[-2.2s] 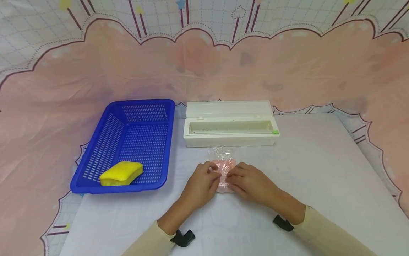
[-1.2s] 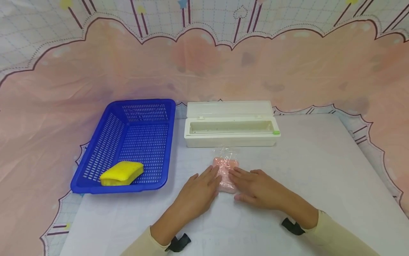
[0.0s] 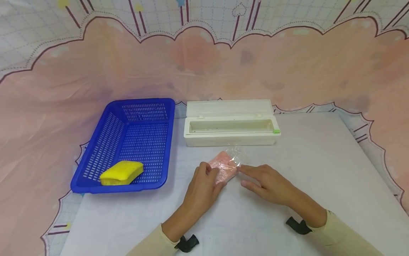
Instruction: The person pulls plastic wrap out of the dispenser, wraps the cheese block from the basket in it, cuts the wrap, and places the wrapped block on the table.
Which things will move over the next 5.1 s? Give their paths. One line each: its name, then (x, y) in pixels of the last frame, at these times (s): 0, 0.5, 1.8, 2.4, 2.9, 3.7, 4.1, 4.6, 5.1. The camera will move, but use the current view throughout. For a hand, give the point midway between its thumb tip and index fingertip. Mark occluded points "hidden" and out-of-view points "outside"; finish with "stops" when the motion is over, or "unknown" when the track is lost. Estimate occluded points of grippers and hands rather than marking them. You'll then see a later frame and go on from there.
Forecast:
left hand: (217, 178) (214, 173) (212, 163) (206, 169) (213, 179) (214, 172) (212, 167) (212, 173) (211, 178)
right hand: (235, 177) (235, 177) (235, 176) (233, 181) (224, 186) (226, 173) (222, 164) (223, 168) (226, 173)

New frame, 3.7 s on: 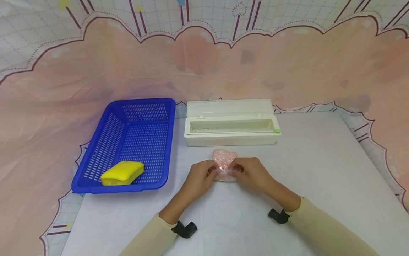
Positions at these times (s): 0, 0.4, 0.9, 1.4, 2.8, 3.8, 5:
pink block in plastic wrap: (224, 165) (224, 165) (223, 164) (225, 164) (228, 179) (289, 159) (292, 157)
left hand: (214, 172) (213, 167) (212, 173) (211, 178) (217, 170) (275, 158) (252, 163)
right hand: (227, 173) (222, 164) (224, 168) (227, 173) (227, 172) (292, 152) (305, 142)

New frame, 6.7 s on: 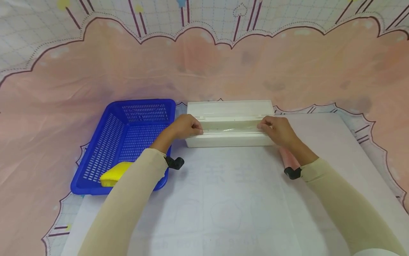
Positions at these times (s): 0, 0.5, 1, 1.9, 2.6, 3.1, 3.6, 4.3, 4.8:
clear plastic wrap sheet: (230, 129) (228, 125) (231, 119) (232, 122) (230, 170) (231, 181) (231, 182) (232, 187) (231, 189)
left hand: (197, 132) (195, 116) (191, 111) (172, 123) (178, 189) (192, 211) (196, 221) (195, 213) (208, 198)
right hand: (255, 127) (255, 123) (265, 115) (280, 120) (285, 183) (268, 210) (264, 216) (266, 200) (257, 194)

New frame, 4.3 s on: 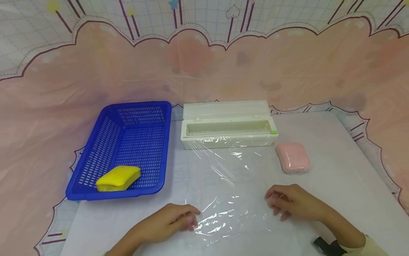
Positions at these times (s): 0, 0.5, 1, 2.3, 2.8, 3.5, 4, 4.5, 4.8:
yellow cheese block: (118, 178) (118, 178) (118, 178) (118, 178) (122, 177) (123, 176) (126, 168) (152, 158) (186, 162)
left hand: (193, 216) (206, 200) (201, 199) (137, 170) (127, 173) (122, 171) (121, 162) (147, 157) (182, 165)
right hand: (264, 201) (255, 195) (258, 198) unknown

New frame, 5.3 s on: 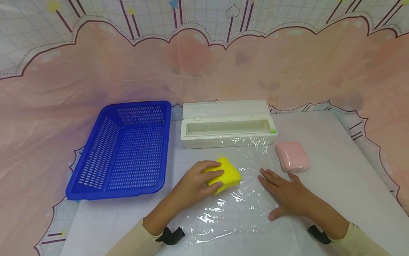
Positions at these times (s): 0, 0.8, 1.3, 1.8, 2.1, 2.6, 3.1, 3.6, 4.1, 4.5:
yellow cheese block: (222, 175) (232, 183) (230, 185) stops
clear plastic wrap sheet: (228, 192) (228, 192) (228, 192) (228, 192) (228, 192) (228, 192) (229, 190) (229, 187) (229, 181) (229, 176)
left hand: (218, 178) (227, 190) (225, 193) (223, 194) (222, 194) (199, 214) (191, 230) (189, 221) (189, 208) (189, 193)
right hand: (258, 197) (258, 198) (258, 198) (259, 197) (265, 191) (267, 220) (266, 222) (268, 215) (267, 203) (264, 188)

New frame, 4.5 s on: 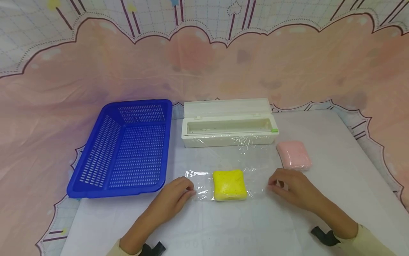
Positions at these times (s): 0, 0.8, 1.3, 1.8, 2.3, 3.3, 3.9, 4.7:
yellow cheese block: (229, 185) (229, 185) (230, 185) (229, 185) (230, 185) (228, 173) (227, 162) (226, 154)
clear plastic wrap sheet: (229, 176) (229, 175) (229, 175) (229, 175) (229, 175) (229, 166) (228, 159) (226, 153)
left hand: (189, 192) (190, 188) (217, 194) (223, 197) (221, 193) (218, 169) (215, 159) (211, 147)
right hand: (265, 188) (262, 184) (240, 189) (234, 195) (234, 191) (231, 171) (230, 161) (230, 146)

